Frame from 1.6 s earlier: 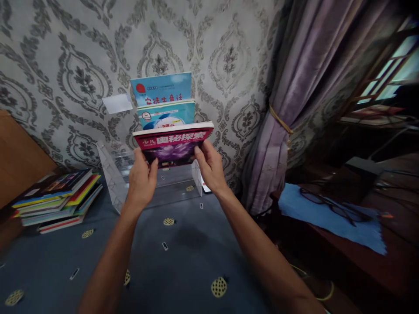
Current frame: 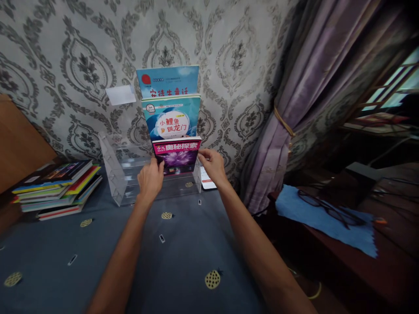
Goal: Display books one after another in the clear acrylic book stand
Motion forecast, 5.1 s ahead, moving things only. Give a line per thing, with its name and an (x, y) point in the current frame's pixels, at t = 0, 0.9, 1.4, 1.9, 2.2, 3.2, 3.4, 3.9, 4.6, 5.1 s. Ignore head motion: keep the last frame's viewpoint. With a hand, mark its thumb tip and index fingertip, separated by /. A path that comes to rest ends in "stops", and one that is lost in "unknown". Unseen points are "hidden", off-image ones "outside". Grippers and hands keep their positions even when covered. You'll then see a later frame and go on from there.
dark blue book: (56, 174) (56, 174) (56, 174) (56, 174) (56, 174) (56, 174) (56, 174) (56, 174) (47, 177) (53, 177)
left hand: (162, 163)/(157, 164) (162, 158)/(159, 163) (161, 157)/(159, 163) (160, 156)/(159, 161) (159, 155)/(161, 161) (159, 158)/(161, 163) (159, 159)/(161, 163) (159, 160)/(161, 162) (82, 171)/(84, 169) (82, 180)/(72, 172)
right hand: (198, 155)/(194, 153) (199, 155)/(194, 150) (199, 155)/(194, 151) (199, 155)/(195, 149) (199, 153)/(194, 150) (201, 153)/(195, 154) (201, 154)/(195, 154) (201, 153)/(195, 153) (227, 136)/(222, 132) (231, 133)/(225, 128)

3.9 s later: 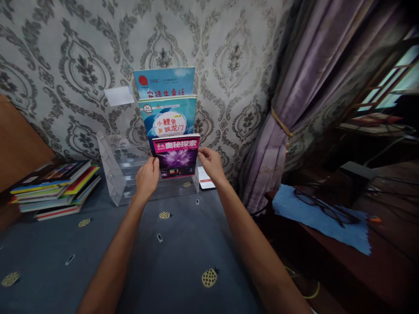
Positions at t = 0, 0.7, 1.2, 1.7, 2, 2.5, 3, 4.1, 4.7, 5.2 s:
dark blue book: (54, 174) (44, 177) (51, 178) (46, 183) (47, 192) (49, 221) (73, 252) (157, 255) (171, 238) (171, 234)
left hand: (157, 160)/(158, 162) (79, 171)/(82, 169) (80, 180)/(70, 172) (53, 197)/(57, 194) (53, 214)/(57, 195) (58, 248)/(62, 220) (64, 246)/(64, 234) (154, 224)/(160, 211) (163, 213)/(167, 204) (183, 290)/(183, 238)
right hand: (198, 153)/(193, 152) (223, 135)/(218, 132) (226, 132)/(220, 127) (236, 128)/(229, 123) (231, 128)/(224, 124) (231, 128)/(222, 122) (227, 129)/(218, 124) (161, 231)/(154, 223) (176, 217)/(175, 203) (176, 217)/(175, 203)

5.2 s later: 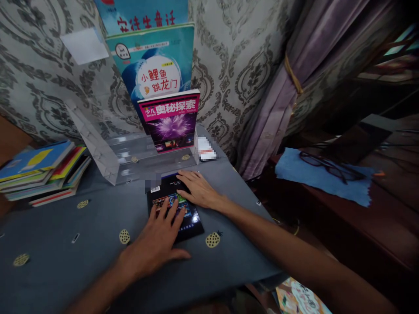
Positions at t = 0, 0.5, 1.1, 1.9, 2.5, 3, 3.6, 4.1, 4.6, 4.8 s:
dark blue book: (174, 208) (174, 222) (168, 252) (146, 207) (166, 218) (166, 220) (167, 219) (142, 234) (138, 228) (139, 227)
left hand: (189, 253)/(186, 209) (184, 308)/(190, 234) (169, 300)/(191, 280) (129, 171)/(127, 178) (149, 180)/(150, 181) (139, 193)/(147, 188) (149, 197)/(150, 192) (160, 200)/(155, 194) (169, 212)/(164, 211) (168, 211)/(164, 212)
right hand: (178, 190)/(175, 177) (175, 197)/(173, 188) (167, 211)/(170, 210) (169, 199)/(175, 206) (182, 187)/(176, 179) (163, 201)/(152, 199) (183, 184)/(175, 179) (176, 189)/(168, 187) stops

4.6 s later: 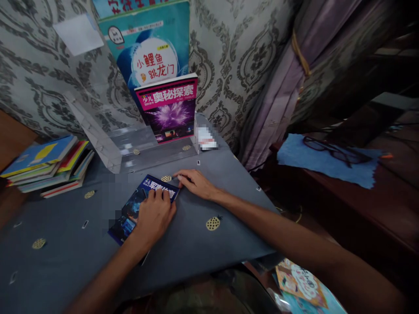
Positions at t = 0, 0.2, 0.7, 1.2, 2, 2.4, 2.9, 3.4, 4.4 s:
dark blue book: (143, 214) (143, 212) (144, 212) (143, 213) (158, 195) (159, 192) (156, 190) stops
left hand: (172, 199)/(167, 198) (170, 198)/(166, 200) (171, 198)/(167, 200) (166, 201)/(164, 198) (143, 195)/(141, 190) (145, 191)/(143, 190) (172, 216)/(174, 205) stops
right hand: (178, 177)/(171, 178) (179, 175)/(171, 176) (179, 173)/(171, 173) (174, 185)/(175, 189) (170, 178)/(167, 172) (169, 173)/(166, 167) (170, 174)/(165, 167) (178, 190)/(168, 189) (179, 207)/(171, 209)

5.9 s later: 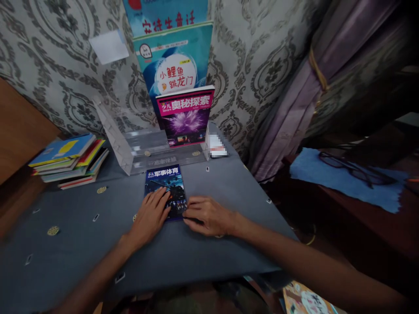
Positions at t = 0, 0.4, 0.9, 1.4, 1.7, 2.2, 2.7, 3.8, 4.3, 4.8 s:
dark blue book: (165, 192) (164, 193) (164, 195) (164, 196) (164, 196) (165, 196) (165, 192) (164, 173) (178, 152) (185, 124)
left hand: (169, 207)/(172, 192) (158, 193)/(155, 181) (155, 188)/(153, 178) (149, 183)/(148, 178) (149, 183)/(149, 179) (150, 185)/(149, 179) (147, 184)/(147, 178) (145, 169)/(150, 162) (161, 158)/(164, 156) (161, 130)/(164, 125)
right hand: (183, 220)/(186, 222) (174, 209)/(170, 199) (165, 195)/(168, 179) (166, 195)/(169, 179) (167, 196)/(170, 179) (174, 188)/(174, 176) (177, 179)/(178, 169) (182, 166)/(178, 167) (200, 148)/(192, 146) (210, 116)/(201, 110)

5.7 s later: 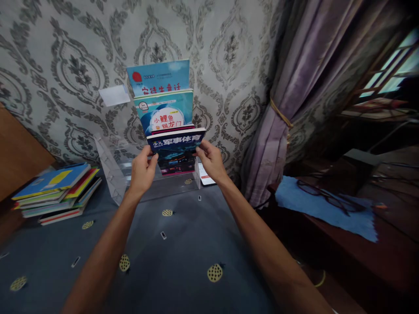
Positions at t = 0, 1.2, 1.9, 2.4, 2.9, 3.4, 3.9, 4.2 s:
left hand: (157, 155)/(159, 149) (158, 156)/(160, 159) (158, 157)/(159, 157) (158, 157)/(159, 159) (158, 157)/(160, 158) (157, 157)/(159, 158) (156, 157)/(157, 156) (155, 155)/(153, 148)

